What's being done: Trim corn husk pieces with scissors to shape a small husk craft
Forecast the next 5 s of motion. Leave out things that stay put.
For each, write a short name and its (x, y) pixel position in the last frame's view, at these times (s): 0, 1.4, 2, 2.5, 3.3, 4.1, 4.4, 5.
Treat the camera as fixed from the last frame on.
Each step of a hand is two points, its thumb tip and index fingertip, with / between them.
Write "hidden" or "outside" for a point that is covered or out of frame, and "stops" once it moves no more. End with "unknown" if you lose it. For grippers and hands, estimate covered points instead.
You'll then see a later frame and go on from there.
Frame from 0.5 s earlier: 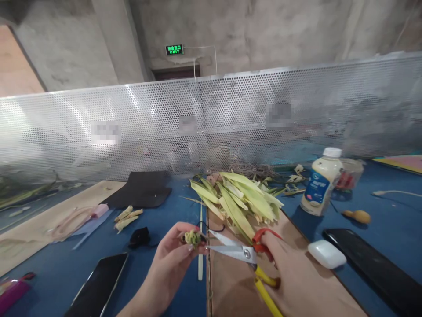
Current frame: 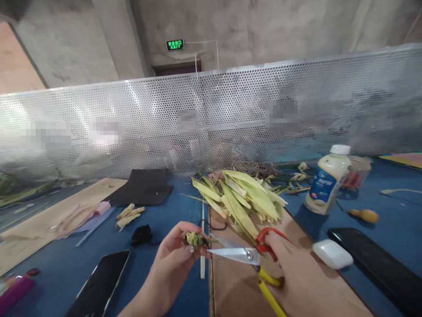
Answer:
scissors with red and yellow handles: (251, 256) (250, 244) (251, 252) (250, 247) (250, 244) (249, 248) (249, 251) (248, 257)
small woven corn husk craft: (194, 240) (191, 228) (195, 234) (193, 232) (190, 232) (189, 234) (191, 238) (192, 237)
left hand: (196, 246)/(198, 235) (192, 227)/(194, 222) (199, 233)/(202, 232) (196, 229)/(198, 235) (195, 228)/(193, 237) (197, 232)/(194, 233) (200, 239)/(197, 236) (198, 242)/(202, 230)
right hand: (269, 272)/(271, 257) (269, 257)/(265, 246) (266, 262)/(265, 249) (269, 260)/(266, 249) (265, 256)/(265, 245) (266, 258)/(263, 244) (270, 261)/(263, 247) (271, 275)/(267, 266)

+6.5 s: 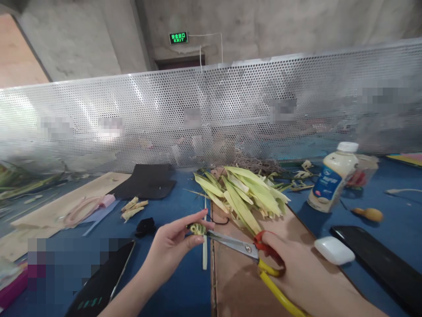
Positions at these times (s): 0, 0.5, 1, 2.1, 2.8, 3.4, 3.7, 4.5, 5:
scissors with red and yellow handles: (250, 250) (250, 252) (251, 252) (251, 257) (257, 239) (255, 243) (253, 250) (254, 240) (251, 243)
small woven corn husk craft: (198, 229) (201, 234) (200, 235) (203, 240) (199, 233) (199, 227) (201, 227) (199, 219) (203, 223)
left hand: (205, 236)/(207, 212) (207, 242)/(210, 218) (206, 243)/(211, 224) (210, 249)/(213, 228) (205, 238)/(206, 223) (203, 231)/(204, 222) (203, 232)/(203, 222) (198, 220)/(198, 211) (200, 227)/(199, 221)
right hand: (276, 262)/(270, 257) (273, 267)/(272, 261) (273, 265)/(273, 261) (278, 270)/(275, 262) (269, 255)/(268, 252) (270, 257)/(269, 254) (273, 263)/(270, 257) (270, 259)/(265, 249) (271, 257)/(268, 246)

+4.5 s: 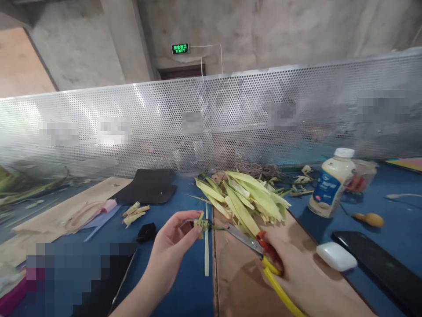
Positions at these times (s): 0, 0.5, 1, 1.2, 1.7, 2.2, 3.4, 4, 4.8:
scissors with red and yellow handles: (256, 246) (253, 249) (252, 249) (252, 249) (251, 250) stops
small woven corn husk craft: (201, 224) (206, 228) (208, 231) (208, 231) (208, 231) (209, 231) (210, 233) (210, 232) (211, 236)
left hand: (200, 225)/(200, 216) (202, 232)/(202, 226) (206, 235)/(206, 231) (204, 235)/(205, 232) (206, 235)/(205, 231) (205, 236)/(206, 233) (207, 238)/(208, 237) stops
right hand: (272, 265)/(267, 255) (273, 263)/(269, 252) (274, 263)/(272, 252) (275, 264)/(272, 253) (274, 265)/(271, 253) (275, 265)/(273, 256) (281, 269)/(274, 260) (278, 265)/(271, 258) (272, 267)/(270, 258)

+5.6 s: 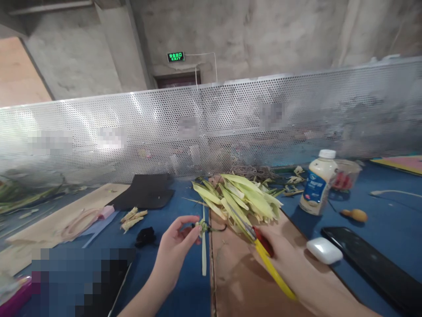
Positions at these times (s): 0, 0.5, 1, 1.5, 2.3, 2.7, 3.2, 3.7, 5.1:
scissors with red and yellow handles: (251, 234) (247, 236) (249, 238) (250, 236) (250, 239) (245, 248) stops
small woven corn husk craft: (203, 226) (205, 230) (206, 234) (203, 230) (198, 229) (198, 235) stops
left hand: (201, 226)/(199, 221) (204, 228)/(205, 220) (202, 230)/(207, 227) (207, 232)/(208, 229) (197, 228)/(197, 234) (200, 232)/(199, 236) (201, 233)/(200, 238) stops
right hand: (260, 245)/(260, 245) (253, 249)/(259, 251) (253, 250)/(258, 252) (253, 251)/(252, 248) (259, 256)/(260, 250) (262, 264)/(257, 252) (263, 265)/(257, 255) (264, 266)/(254, 251) (263, 266)/(255, 251)

